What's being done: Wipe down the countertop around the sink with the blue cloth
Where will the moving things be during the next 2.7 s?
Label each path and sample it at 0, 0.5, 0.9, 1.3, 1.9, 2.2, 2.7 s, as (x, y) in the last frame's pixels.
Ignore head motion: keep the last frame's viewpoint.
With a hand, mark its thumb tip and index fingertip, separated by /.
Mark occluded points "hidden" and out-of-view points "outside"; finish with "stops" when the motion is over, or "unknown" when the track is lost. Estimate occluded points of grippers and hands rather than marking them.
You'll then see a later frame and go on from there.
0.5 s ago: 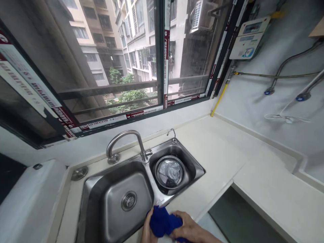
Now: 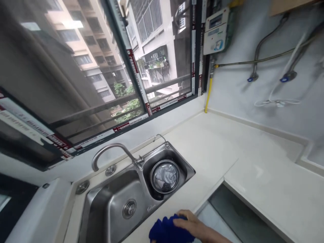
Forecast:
blue cloth: (170, 230) (220, 199) (236, 190) (244, 162) (239, 163) (253, 140) (247, 169)
right hand: (174, 222)/(175, 222) (239, 188)/(230, 193) (265, 193)/(259, 190) (315, 184)/(312, 190) outside outside (314, 210)/(319, 216)

